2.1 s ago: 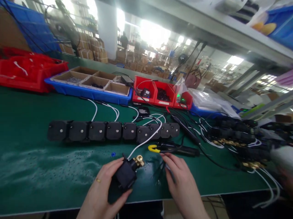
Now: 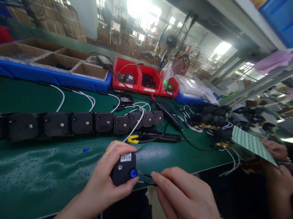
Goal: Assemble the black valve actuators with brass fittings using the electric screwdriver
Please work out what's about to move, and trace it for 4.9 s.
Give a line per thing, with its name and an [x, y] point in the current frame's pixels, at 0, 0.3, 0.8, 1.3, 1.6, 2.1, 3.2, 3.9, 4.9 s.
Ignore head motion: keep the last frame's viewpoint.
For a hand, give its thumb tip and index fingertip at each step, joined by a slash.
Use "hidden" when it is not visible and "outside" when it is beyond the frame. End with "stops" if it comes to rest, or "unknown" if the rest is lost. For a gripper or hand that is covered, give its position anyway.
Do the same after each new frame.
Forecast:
black valve actuator with brass fitting: [124, 168] [125, 168] [128, 167] [132, 168] [134, 170] [135, 171] [135, 170] [134, 170] [127, 162]
black tweezers: [152, 180] [149, 180] [151, 179] [142, 196] [144, 197] [144, 197] [142, 199] hidden [153, 173]
round blue cap: [133, 173] [134, 173] [137, 172] [141, 176] [142, 178] hidden hidden [141, 177] [137, 167]
left hand: [130, 170]/[136, 153] [131, 169]/[137, 153] [134, 167]/[138, 153] [139, 175]/[142, 155] [140, 179]/[145, 158] [140, 178]/[145, 160] [136, 177]/[145, 160] [135, 178]/[144, 159] [133, 165]/[137, 149]
right hand: [151, 182]/[150, 175] [153, 181]/[152, 176] [166, 176]/[158, 187] [150, 173]/[143, 179] [147, 178]/[144, 181] [145, 179]/[141, 183] [147, 180]/[142, 182] [146, 184]/[148, 192] [157, 170]/[156, 179]

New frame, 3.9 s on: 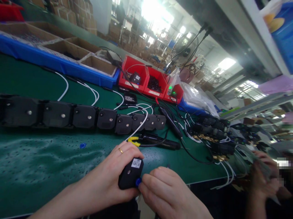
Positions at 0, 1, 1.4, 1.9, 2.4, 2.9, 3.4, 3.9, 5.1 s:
black valve actuator with brass fitting: [131, 173] [125, 164] [126, 164] [127, 162] [129, 164] [130, 163] [130, 163] [130, 163] [121, 164]
black tweezers: hidden [153, 178] [153, 178] [159, 177] [156, 181] [156, 180] [155, 179] [154, 176] [114, 210]
round blue cap: [138, 182] [134, 171] [135, 171] [137, 167] [139, 164] [140, 165] [140, 165] [141, 163] [107, 194]
left hand: [130, 181]/[143, 163] [131, 168]/[137, 151] [131, 169]/[137, 152] [133, 164]/[135, 150] [135, 159]/[134, 147] [135, 159]/[135, 148] [135, 159]/[134, 149] [134, 161]/[135, 150] [128, 166]/[129, 151]
right hand: [144, 191]/[143, 198] [156, 176]/[153, 186] [158, 177]/[156, 187] [155, 176]/[153, 187] [145, 181]/[152, 202] [145, 179]/[155, 201] [141, 179]/[150, 197] [139, 171]/[145, 191] [107, 200]/[103, 193]

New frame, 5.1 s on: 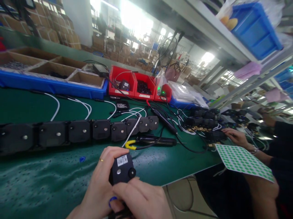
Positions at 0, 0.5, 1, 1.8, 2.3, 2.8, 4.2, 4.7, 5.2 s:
black valve actuator with brass fitting: [122, 170] [113, 175] [118, 168] [119, 165] [119, 166] [121, 167] [124, 166] [124, 166] [119, 165]
black tweezers: [120, 213] [145, 160] stops
round blue cap: [113, 201] [93, 216] [98, 207] [106, 195] [106, 196] [108, 198] [114, 197] [113, 196] [109, 196]
black electric screwdriver with red cord end: [166, 122] [166, 122] [166, 122] [183, 108] [210, 115] [231, 127] hidden [221, 149] [191, 94]
small black knob: [132, 173] [122, 181] [126, 171] [127, 167] [127, 168] [129, 169] [133, 168] [133, 168] [129, 167]
left hand: [129, 171]/[128, 156] [122, 183]/[123, 159] [125, 167]/[125, 168] [126, 165]/[125, 166] [126, 167]/[125, 167] [128, 169]/[127, 167] [130, 169]/[129, 169] [131, 168]/[131, 169] [128, 166]/[127, 165]
right hand: [113, 206]/[109, 201] [146, 160]/[141, 157] [164, 139]/[158, 138] [177, 95]/[175, 97] [232, 100]/[193, 95] unknown

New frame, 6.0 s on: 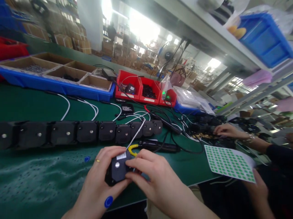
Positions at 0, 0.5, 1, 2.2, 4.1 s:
black valve actuator with brass fitting: [119, 168] [113, 166] [91, 163] [112, 176] [119, 176]
round blue cap: [108, 201] [98, 200] [45, 199] [83, 216] [103, 197]
small black knob: [130, 168] [165, 160] [167, 156] hidden hidden
left hand: [126, 171]/[125, 154] [125, 171]/[122, 150] [92, 168]/[89, 146] [113, 177]/[122, 167] [126, 166]/[131, 167]
right hand: [125, 177]/[124, 173] [165, 162]/[163, 162] [172, 155]/[167, 153] [165, 154]/[156, 141] unknown

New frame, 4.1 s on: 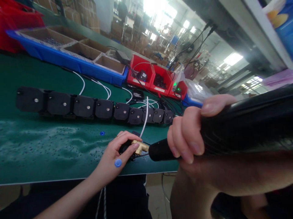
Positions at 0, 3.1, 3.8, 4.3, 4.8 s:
black valve actuator with brass fitting: [131, 149] [134, 151] [128, 144] stops
round blue cap: [118, 163] [128, 172] [107, 165] [113, 162] [116, 160]
left hand: [139, 142]/[142, 144] [145, 151]/[141, 147] [133, 146]/[137, 132] [133, 140]/[135, 134] [132, 135]/[136, 135]

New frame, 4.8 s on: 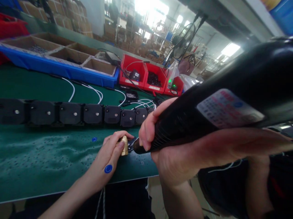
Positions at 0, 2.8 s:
black valve actuator with brass fitting: [122, 148] [122, 158]
left hand: [124, 140]/[130, 139] [126, 144]/[131, 149]

